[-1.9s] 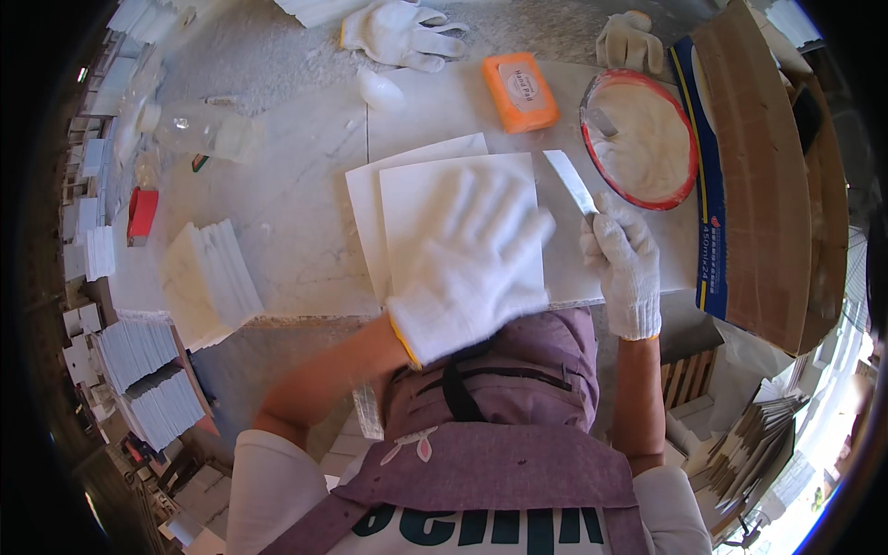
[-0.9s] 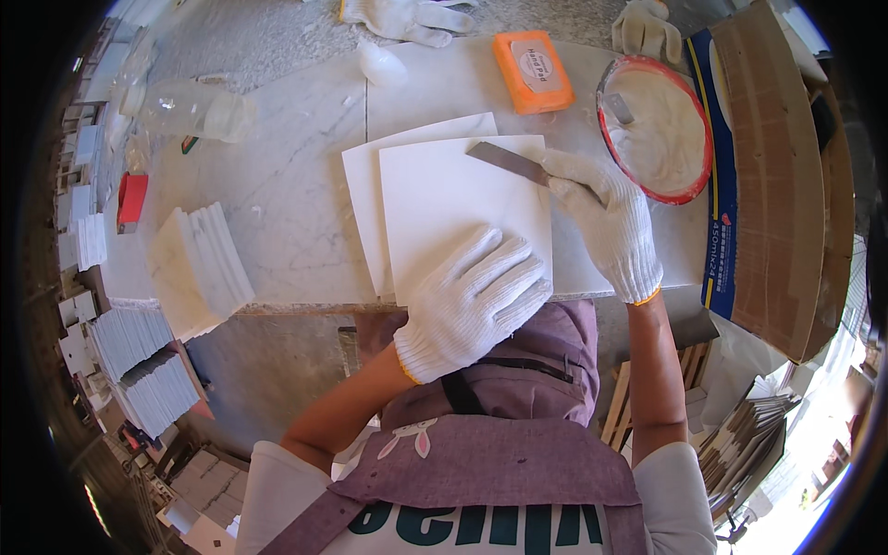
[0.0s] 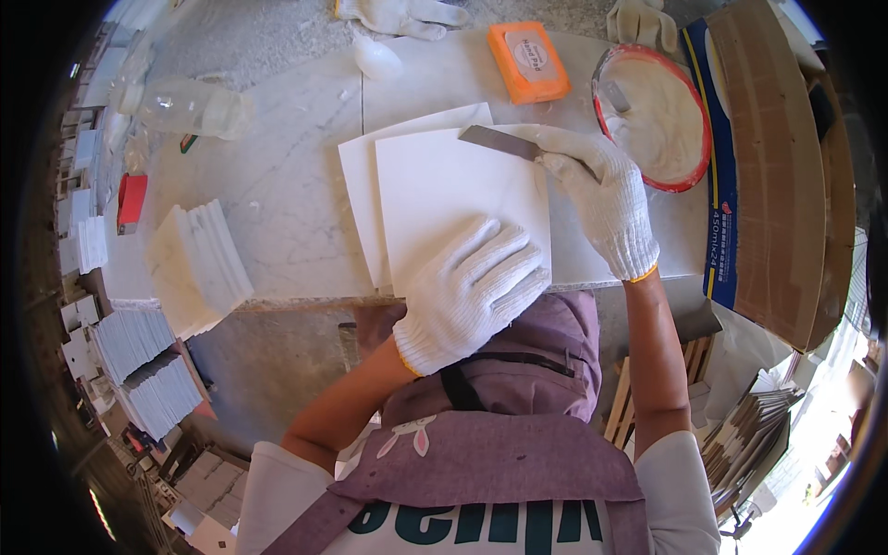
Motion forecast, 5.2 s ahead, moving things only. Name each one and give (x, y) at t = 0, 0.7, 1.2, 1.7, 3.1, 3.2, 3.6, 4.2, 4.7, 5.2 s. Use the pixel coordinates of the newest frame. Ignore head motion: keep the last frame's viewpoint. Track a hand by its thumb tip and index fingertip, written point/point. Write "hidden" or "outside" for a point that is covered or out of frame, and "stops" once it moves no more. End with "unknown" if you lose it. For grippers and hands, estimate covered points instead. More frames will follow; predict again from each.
flat metal scraper blade: (508, 144) (533, 224) (478, 269) (615, 220) (674, 168) stops
orange sanding block: (529, 61) (529, 61) (529, 61) (529, 61) (529, 61) (529, 61) (506, 46) (609, 220) (577, 215) (583, 213)
left hand: (517, 293)/(540, 271) (518, 291)/(540, 272) (524, 298)/(514, 275) (532, 314)/(527, 300) (536, 324)/(559, 295) (527, 283)/(543, 253) (535, 270)/(547, 240) (505, 242)/(515, 210) (517, 187)/(520, 142) (520, 188)/(523, 146)
right hand: (555, 164)/(543, 140) (572, 231)/(562, 209) (528, 317)/(527, 278) (645, 270)/(648, 241) (713, 186)/(731, 159) (683, 165)/(700, 126) (495, 71)/(517, 41) (613, 235)/(640, 162) (577, 215)/(587, 177) (581, 204)/(596, 174)

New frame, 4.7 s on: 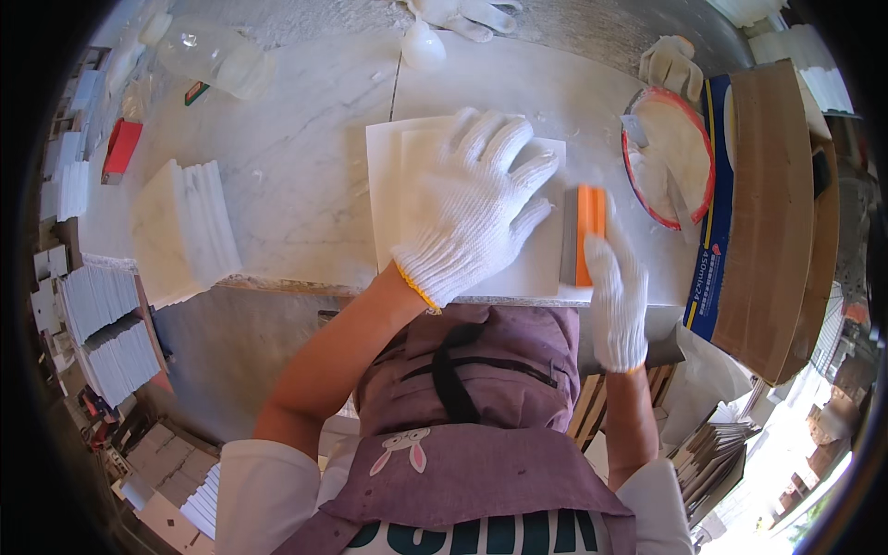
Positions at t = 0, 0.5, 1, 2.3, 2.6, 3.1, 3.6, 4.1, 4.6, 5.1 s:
orange sanding block: (586, 236) (590, 235) (593, 195) (589, 228) (587, 250) (588, 177) (585, 248) (588, 219) (580, 170) (628, 256)
left hand: (536, 201)/(548, 159) (539, 202)/(550, 163) (536, 199)/(547, 162) (540, 196)/(553, 162) (540, 197)/(550, 161) (537, 192)/(549, 157) (538, 189)/(550, 154) (539, 192)/(553, 159) (534, 186)/(547, 153) (548, 193)/(548, 137)
right hand: (589, 237)/(599, 201) (593, 227)/(606, 199) (596, 216)/(608, 189) (596, 231)/(605, 201) (590, 250)/(608, 216) (593, 199)/(602, 178) (587, 249)/(606, 214) (596, 223)/(603, 195) (593, 179)/(592, 159) (649, 265)/(651, 241)

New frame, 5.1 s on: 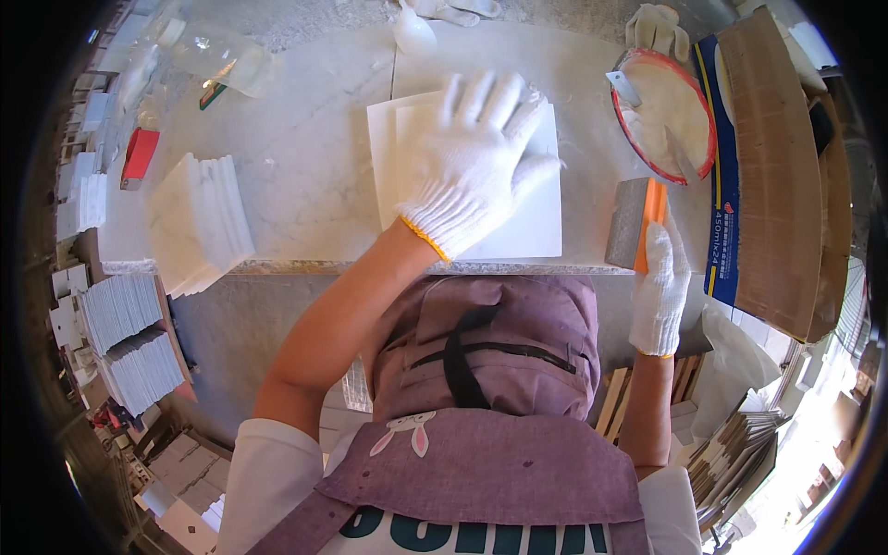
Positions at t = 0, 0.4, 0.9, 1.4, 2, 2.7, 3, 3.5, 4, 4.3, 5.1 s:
orange sanding block: (640, 225) (637, 223) (640, 221) (633, 227) (500, 23) (486, 15) stops
loose white glove with yellow cuff: (452, 7) (452, 7) (452, 7) (452, 7) (452, 7) (452, 7) (452, 7) (452, 7) (452, 7) (452, 7) outside
left hand: (547, 157)/(539, 103) (570, 400)/(584, 368) (573, 396)/(582, 372) (575, 340)/(588, 305) (566, 297)/(587, 258) (547, 326)/(571, 301) (545, 322)/(568, 295) (496, 239)/(498, 228) (483, 204)/(484, 153) (508, 207)/(507, 151) (530, 175)/(523, 142)
right hand: (659, 227)/(660, 207) (664, 225)/(651, 207) (664, 223)/(657, 207) (655, 228)/(652, 206) (506, 34)/outside (551, 253)/(555, 193) (579, 266)/(580, 227) (575, 243)/(575, 210) (491, 132)/(504, 95) outside outside

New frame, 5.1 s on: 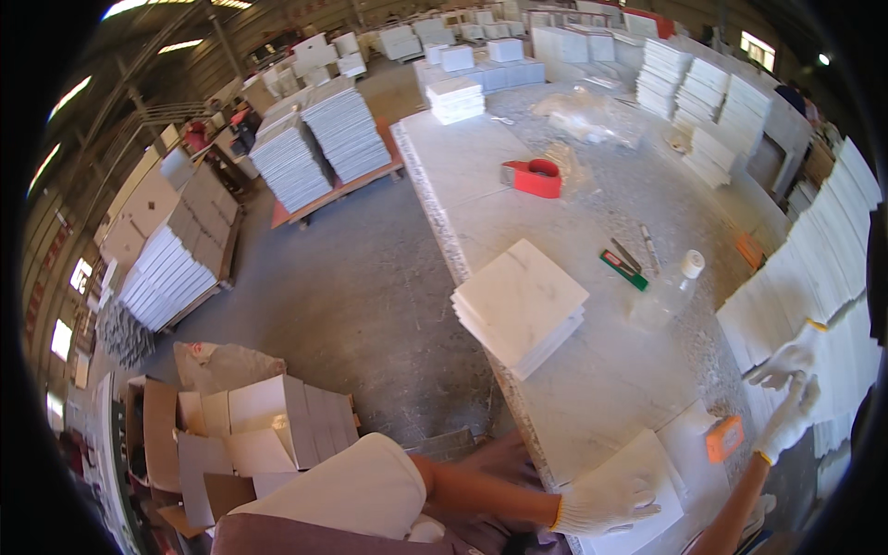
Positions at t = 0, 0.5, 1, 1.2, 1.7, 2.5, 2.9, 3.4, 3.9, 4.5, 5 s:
loose white glove with yellow cuff: (791, 361) (645, 373) (615, 386) (583, 386) (523, 507) (577, 530) (577, 518) (574, 527) (577, 519) (575, 545) (596, 526)
clear plastic bottle with white cap: (667, 296) (667, 296) (667, 296) (667, 296) (667, 296) (667, 296) (667, 296) (667, 296) (670, 287) (613, 475) (639, 484)
left hand: (633, 518)/(652, 504) (567, 475)/(565, 425) (554, 421)/(560, 390) (536, 421)/(550, 404) (526, 490)/(541, 481) (542, 491)/(568, 475) (590, 436)/(617, 389) (669, 337)/(646, 268) (679, 317)/(658, 263) (580, 464)/(634, 436) (603, 460)/(667, 450)
right hand: (802, 380)/(805, 380) (656, 389)/(656, 394) (631, 394)/(623, 401) (617, 409)/(650, 398) (538, 505)/(544, 473) (617, 517)/(630, 508) (598, 519)/(611, 509) (593, 529)/(604, 519) (587, 516)/(614, 499) (608, 547)/(624, 540) (629, 527)/(650, 518)

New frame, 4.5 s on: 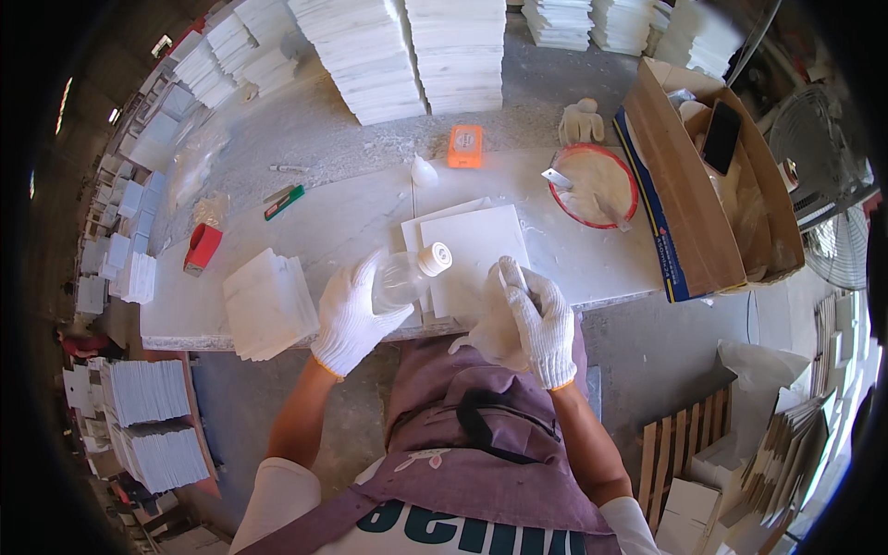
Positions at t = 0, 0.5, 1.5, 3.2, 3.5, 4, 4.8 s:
loose white glove with yellow cuff: (497, 326) (479, 301) (481, 303) (565, 288) (589, 280) (556, 268) (563, 269)
clear plastic bottle with white cap: (400, 280) (433, 253) (441, 227) (313, 205) (307, 219) (316, 217) (316, 217)
left hand: (403, 303)/(380, 249) (414, 279)/(419, 218) (409, 246)/(445, 189) (351, 205)/(303, 196) (348, 217)/(299, 210) (499, 304)/(497, 255) (509, 318)/(512, 274)
right hand: (512, 293)/(516, 275) (493, 270)/(500, 245) (490, 261)/(492, 242) (589, 256)/(583, 237) (593, 262)/(596, 239) (538, 257)/(524, 234) (545, 264)/(528, 242)

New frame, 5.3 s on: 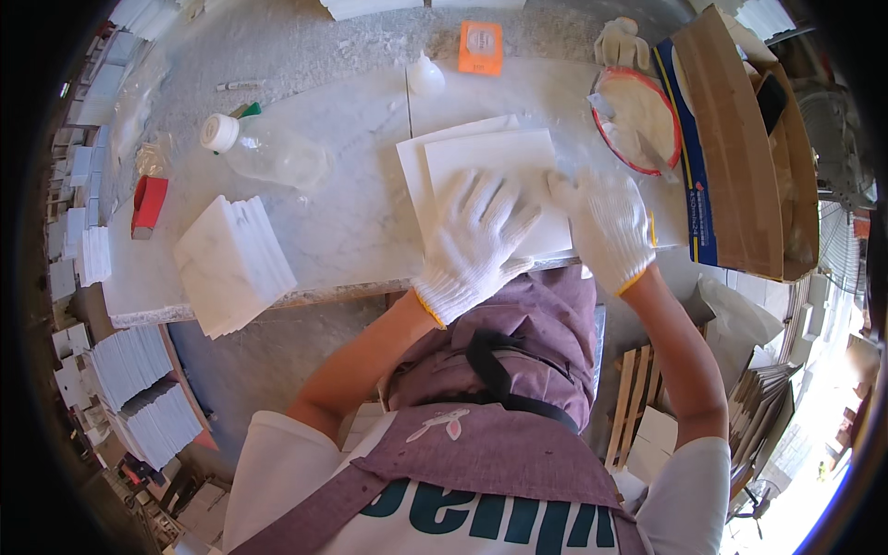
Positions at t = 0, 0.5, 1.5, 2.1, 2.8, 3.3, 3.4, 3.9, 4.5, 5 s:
loose white glove with yellow cuff: (597, 211) (588, 197) (582, 212) (572, 212) (578, 220) (580, 225) (589, 240) (583, 220) (605, 252) (544, 346)
left hand: (522, 261)/(537, 209) (521, 259)/(536, 208) (490, 257)/(499, 227) (496, 253)/(501, 227) (505, 256)/(508, 233) (506, 257)/(510, 233) (507, 256)/(510, 232) (507, 255)/(511, 232) (501, 256)/(506, 236) (312, 163)/(226, 165)
right hand: (577, 202)/(557, 173) (572, 192)/(549, 163) (560, 196)/(547, 181) (549, 181)/(541, 166) (550, 188)/(546, 164) (561, 195)/(553, 171) (568, 204)/(559, 181) (564, 194)/(551, 164) (573, 272)/(558, 218) (543, 329)/(532, 294)

